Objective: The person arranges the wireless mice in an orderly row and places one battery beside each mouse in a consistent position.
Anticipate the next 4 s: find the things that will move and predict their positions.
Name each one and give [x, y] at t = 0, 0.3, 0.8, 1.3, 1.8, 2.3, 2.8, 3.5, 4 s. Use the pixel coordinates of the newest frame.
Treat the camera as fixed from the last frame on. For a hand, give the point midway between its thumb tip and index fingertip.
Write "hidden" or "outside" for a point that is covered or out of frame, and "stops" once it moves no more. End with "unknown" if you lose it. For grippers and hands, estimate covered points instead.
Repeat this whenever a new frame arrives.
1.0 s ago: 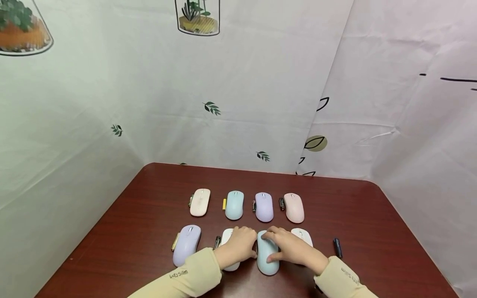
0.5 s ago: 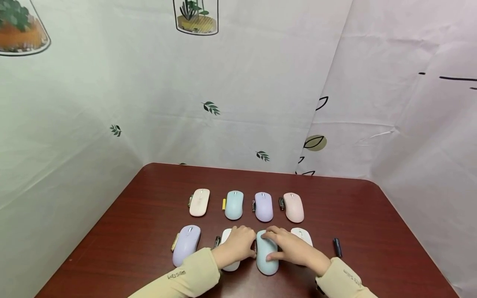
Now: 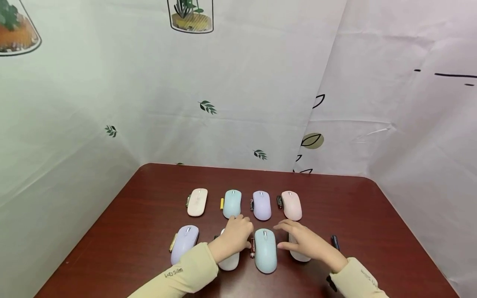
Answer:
left hand: [247, 247] [262, 239] [301, 241] [347, 260] [358, 259] [340, 271] [339, 276] [329, 279] [327, 273]
right hand: [274, 240] [292, 226] [329, 214] [348, 216] [354, 210] [361, 206] [352, 206] [329, 209] [318, 216]

